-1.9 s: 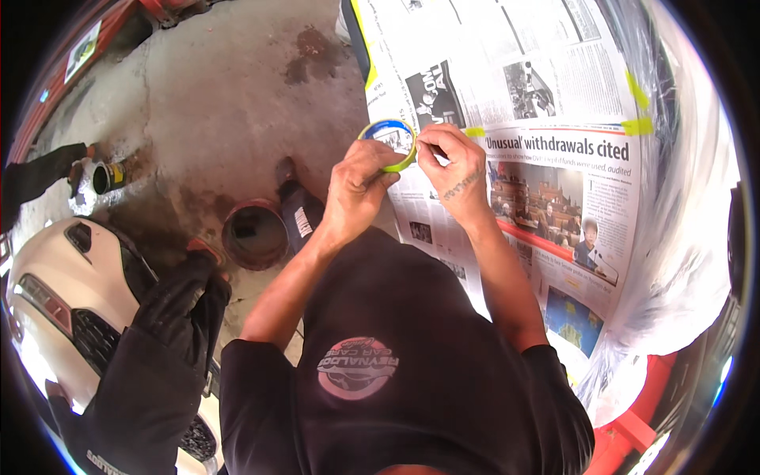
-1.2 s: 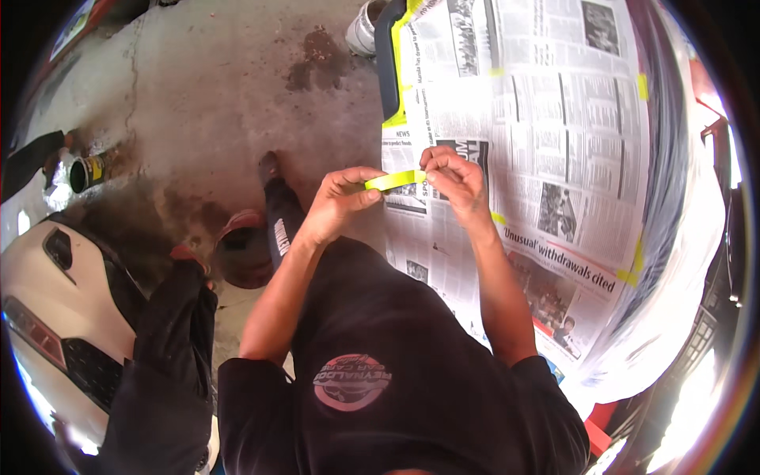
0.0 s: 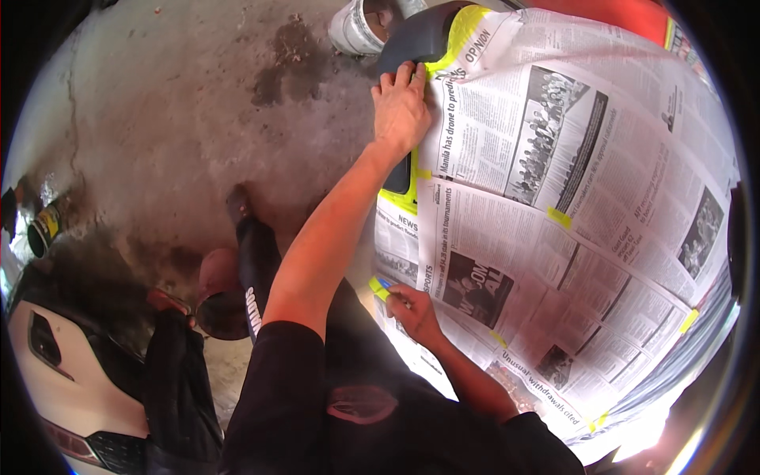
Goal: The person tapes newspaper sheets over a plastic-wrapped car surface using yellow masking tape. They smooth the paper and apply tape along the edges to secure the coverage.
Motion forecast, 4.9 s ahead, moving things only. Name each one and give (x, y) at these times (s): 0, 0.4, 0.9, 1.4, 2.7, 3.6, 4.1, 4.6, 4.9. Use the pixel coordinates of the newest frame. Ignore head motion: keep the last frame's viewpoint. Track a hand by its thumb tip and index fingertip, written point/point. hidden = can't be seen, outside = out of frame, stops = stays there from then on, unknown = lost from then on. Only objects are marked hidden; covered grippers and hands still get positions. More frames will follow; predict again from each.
yellow masking tape roll: (382, 289) (390, 267) (403, 230) (423, 250) (428, 274) (432, 299) stops
short piece of yellow tape: hidden hidden hidden (355, 241) (415, 229) (428, 269) (431, 264) stops
left hand: (415, 98)/(417, 68) (407, 99)/(413, 68) (389, 245)/(388, 227) (342, 238)/(341, 239) (414, 229)/(413, 229) (426, 269)/(425, 269) (433, 265)/(429, 265) (431, 262)/(426, 263) (425, 260)/(420, 263)
right hand: (391, 301)/(386, 304) (397, 281)/(390, 274) (406, 247)/(402, 237) (435, 245)/(424, 241) (434, 257)/(432, 239) (436, 283)/(437, 264) (437, 284)/(436, 265) (437, 287)/(434, 267) (438, 289)/(434, 273)

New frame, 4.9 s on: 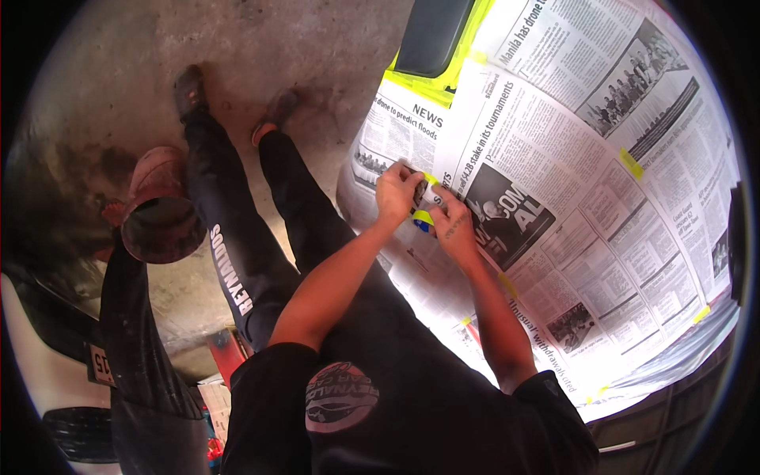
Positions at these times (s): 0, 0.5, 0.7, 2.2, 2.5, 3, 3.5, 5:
yellow masking tape roll: (424, 220) (407, 175) (395, 160) (427, 157) (465, 159) (585, 124) (565, 104) (546, 88)
left hand: (420, 174)/(411, 177) (401, 194)/(405, 176) (396, 186)/(397, 174) (407, 164)/(406, 145) (434, 142)/(429, 138) (478, 65)/(467, 66) (480, 64)/(474, 65) (493, 70)/(462, 60)
right hand: (435, 212)/(430, 193) (429, 183)/(422, 158) (426, 176)/(429, 160) (417, 176)/(420, 162) (463, 191)/(467, 166) (580, 131)/(578, 127) (555, 111)/(556, 118) (535, 80)/(533, 87)

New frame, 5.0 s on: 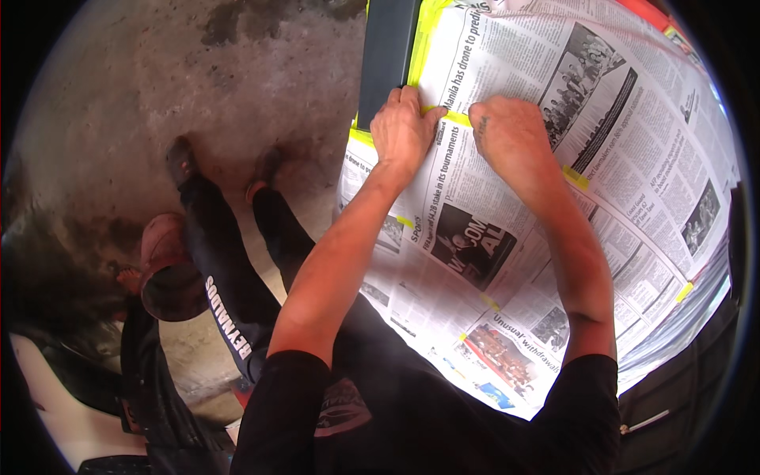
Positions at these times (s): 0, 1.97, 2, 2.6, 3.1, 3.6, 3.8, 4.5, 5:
yellow masking tape roll: (489, 122) (520, 184) (520, 184) (511, 199) (500, 204) (501, 189) (504, 187) (499, 201) (466, 200)
left hand: (442, 112)/(414, 109) (489, 129)/(490, 129) (490, 129)/(491, 129) (482, 133)/(493, 130) (488, 124)/(495, 122) (488, 128)/(491, 128) (483, 130)/(494, 128) (469, 119)/(450, 108) (445, 207)/(453, 181)
right hand: (477, 119)/(478, 124) (493, 205)/(490, 184) (493, 204)/(490, 183) (488, 220)/(483, 197) (485, 227)/(485, 202) (494, 182)/(498, 162) (498, 180)/(502, 156) (496, 189)/(498, 167) (482, 214)/(467, 185)

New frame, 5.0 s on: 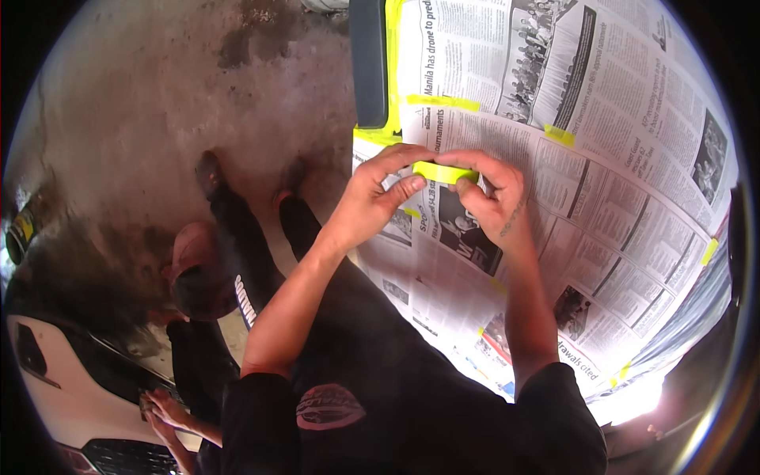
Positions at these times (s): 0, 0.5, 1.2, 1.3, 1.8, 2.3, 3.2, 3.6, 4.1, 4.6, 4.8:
yellow masking tape roll: (445, 172) (388, 165) (375, 182) (369, 183) (355, 190) (346, 209) (330, 207) (339, 202) (325, 200) (316, 199) (316, 204)
left hand: (425, 181)/(432, 156) (400, 199)/(395, 180) (374, 213)/(374, 195) (373, 211)/(372, 194) (371, 221)/(369, 204) (328, 231)/(338, 216) (340, 230)/(337, 211) (336, 232)/(333, 209) (331, 228)/(323, 209) stops
right hand: (465, 185)/(443, 157) (423, 176)/(420, 162) (406, 183)/(402, 170) (400, 188)/(395, 175) (385, 192)/(384, 183) (372, 206)/(362, 186) (354, 218)/(342, 193) (366, 202)/(352, 177) (353, 198)/(345, 169) (341, 210)/(338, 197) (342, 213)/(337, 200)

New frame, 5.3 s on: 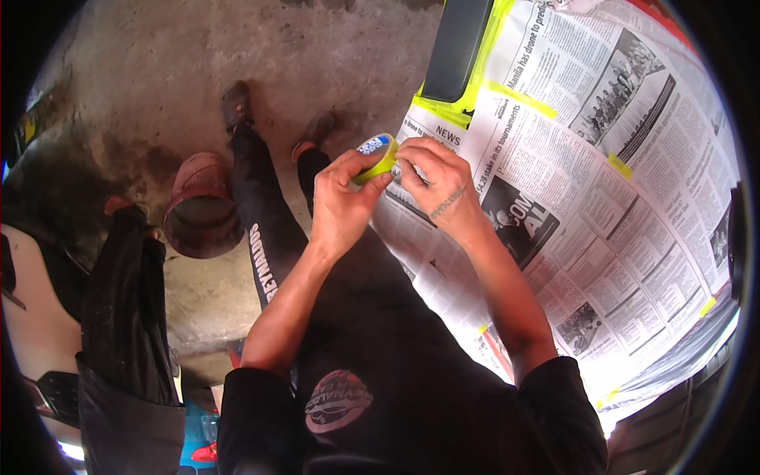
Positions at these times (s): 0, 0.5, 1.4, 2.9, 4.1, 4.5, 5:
yellow masking tape roll: (374, 158) (390, 176) (451, 174) (448, 179) (444, 168) (434, 170) (440, 170)
left hand: (389, 177)/(384, 161) (370, 188)/(379, 169) (427, 148)/(425, 150) (475, 82)/(476, 79) (462, 142)/(468, 88) (461, 144)/(467, 92) (455, 145)/(464, 93)
right hand: (400, 166)/(402, 157) (423, 177)/(415, 172) (442, 199)/(447, 175) (439, 184)/(451, 156) (445, 170)/(457, 148) (436, 177)/(452, 153) (442, 179)/(450, 158)

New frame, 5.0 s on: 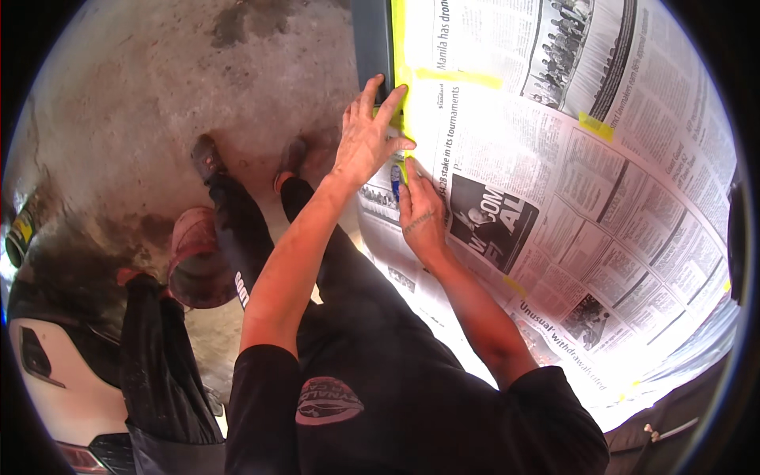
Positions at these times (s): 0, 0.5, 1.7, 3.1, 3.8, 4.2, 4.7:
yellow masking tape roll: (401, 178) (402, 179) (421, 180) (423, 177) (444, 127) (459, 116) (463, 115)
left hand: (411, 146)/(402, 88) (402, 143)/(385, 75) (417, 127)/(415, 89) (404, 154)/(407, 141) (396, 113)/(398, 115) (403, 110)/(402, 111) (420, 108)/(398, 117)
right hand: (405, 187)/(408, 162) (402, 187)/(404, 166) (418, 191)/(422, 166) (419, 177)/(416, 146) (446, 144)/(433, 126) (454, 128)/(453, 123) (457, 126)/(462, 133)

